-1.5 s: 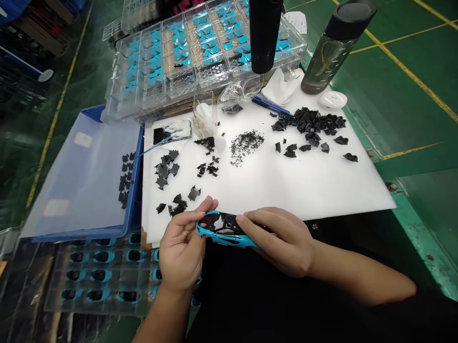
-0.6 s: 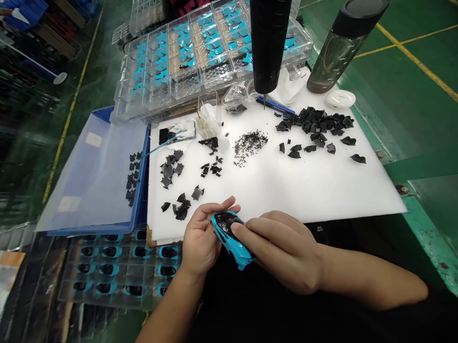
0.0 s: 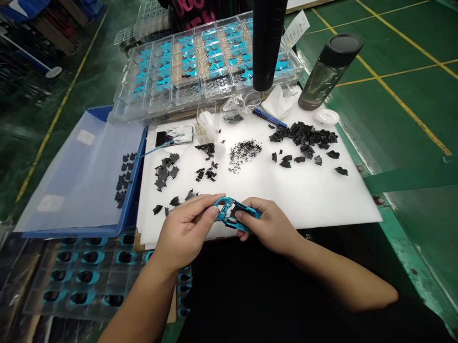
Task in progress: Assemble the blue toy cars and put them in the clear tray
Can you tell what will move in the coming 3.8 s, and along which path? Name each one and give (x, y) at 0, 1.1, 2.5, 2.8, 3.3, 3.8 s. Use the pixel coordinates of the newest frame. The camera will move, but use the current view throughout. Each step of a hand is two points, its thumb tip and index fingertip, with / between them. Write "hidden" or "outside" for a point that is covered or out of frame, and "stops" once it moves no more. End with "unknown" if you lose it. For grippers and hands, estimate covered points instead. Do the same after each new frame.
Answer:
blue toy car body: (236, 213) (245, 199) (244, 200) (246, 202) (245, 208) (243, 207)
small black plastic part: hidden (176, 213) (209, 205) (217, 206) (226, 197) (236, 186)
left hand: (216, 208)/(225, 196) (184, 207)/(181, 203) (205, 209)/(204, 208) (215, 208)/(216, 203) (236, 188)/(239, 182) (232, 187)/(232, 180)
right hand: (233, 212)/(236, 219) (252, 181)/(234, 189) (252, 182)/(235, 194) (253, 184)/(235, 198) (248, 188)/(231, 189) (247, 190)/(232, 191)

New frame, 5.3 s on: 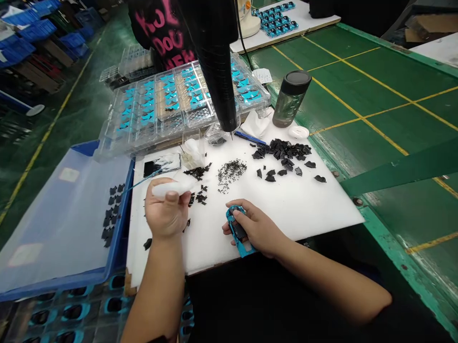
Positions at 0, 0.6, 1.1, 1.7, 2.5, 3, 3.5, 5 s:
white glue bottle: (170, 190) (209, 204) (208, 204) (206, 203) (201, 204) (201, 204) (180, 205) (176, 188)
left hand: (179, 190)/(175, 186) (216, 203)/(212, 199) (217, 204)/(213, 201) (213, 202)/(210, 198) (210, 206)/(206, 202) (210, 205)/(206, 202) (181, 205)/(182, 201) (199, 172)/(199, 173)

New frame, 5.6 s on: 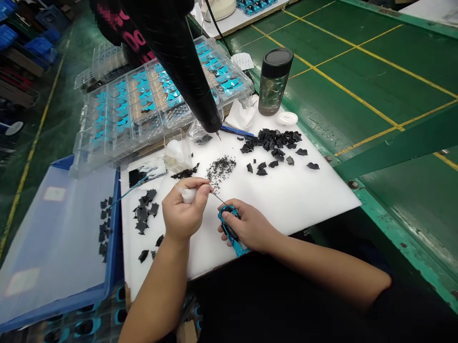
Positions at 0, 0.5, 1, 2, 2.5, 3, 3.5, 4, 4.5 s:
white glue bottle: (189, 195) (103, 176) (113, 172) (187, 188) (186, 189) (87, 176) (133, 156) (186, 173) (190, 175)
left hand: (207, 185)/(208, 182) (115, 157)/(111, 152) (127, 154)/(127, 152) (203, 182)/(205, 180) (204, 182)/(204, 180) (104, 155)/(104, 151) (147, 149)/(137, 143) (195, 172)/(195, 172) (196, 177)/(188, 166)

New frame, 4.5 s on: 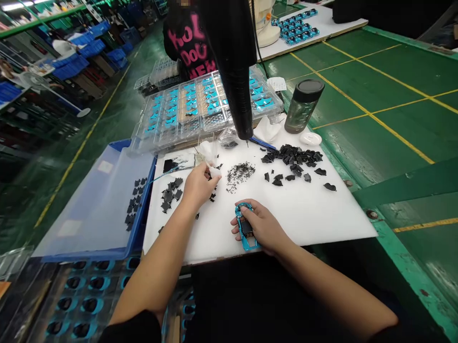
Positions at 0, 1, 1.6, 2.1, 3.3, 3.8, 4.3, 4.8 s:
left hand: (218, 175)/(213, 165) (168, 233)/(169, 225) (144, 236)/(157, 224) (143, 237)/(157, 224) (150, 233)/(159, 225) (176, 232)/(175, 226) (194, 238)/(195, 233) (193, 238)/(195, 232)
right hand: (240, 205)/(236, 206) (238, 205)/(236, 208) (233, 207)/(235, 205) (235, 210)/(236, 207) (235, 208)/(235, 209) (240, 205)/(237, 202) (245, 207)/(238, 203) (244, 217)/(237, 200)

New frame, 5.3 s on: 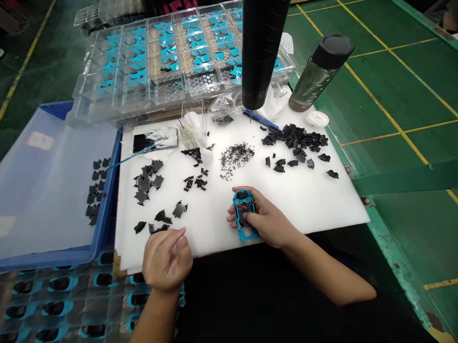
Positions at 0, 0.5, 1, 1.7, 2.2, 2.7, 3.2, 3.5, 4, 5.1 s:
blue toy car body: (245, 215) (245, 215) (246, 215) (245, 215) (249, 211) (258, 206) (254, 211) (255, 211) (256, 213) (251, 218)
thin blue brush: (132, 156) (132, 156) (132, 156) (132, 156) (132, 156) (132, 156) (132, 156) (135, 155) (132, 146) (109, 178)
left hand: (183, 235)/(185, 231) (179, 237)/(181, 231) (135, 251)/(137, 244) (167, 238)/(160, 232) (164, 239)/(160, 233) (167, 239)/(162, 232) (167, 230)/(165, 223) (112, 177)/(109, 182) (92, 143)/(96, 154) (20, 190)/(35, 200)
right hand: (242, 217)/(235, 191) (241, 215)/(235, 190) (243, 214)/(235, 189) (243, 214)/(239, 190) (239, 203)/(237, 189) (259, 187)/(229, 187) (254, 193)/(232, 189) (255, 190)/(235, 188) (255, 191)/(235, 188) (250, 190)/(229, 193)

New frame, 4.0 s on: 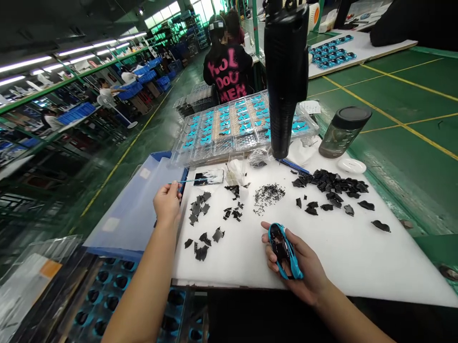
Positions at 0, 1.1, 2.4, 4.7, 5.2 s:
blue toy car body: (284, 252) (279, 255) (277, 260) stops
thin blue brush: (192, 181) (179, 202) (224, 242) hidden (215, 248)
left hand: (177, 180)/(176, 187) (154, 205)/(154, 211) (211, 236)/(208, 236) unknown
right hand: (283, 229)/(265, 224) (279, 228)/(260, 227) (277, 230)/(255, 231) (275, 235)/(257, 231) (276, 237)/(256, 232)

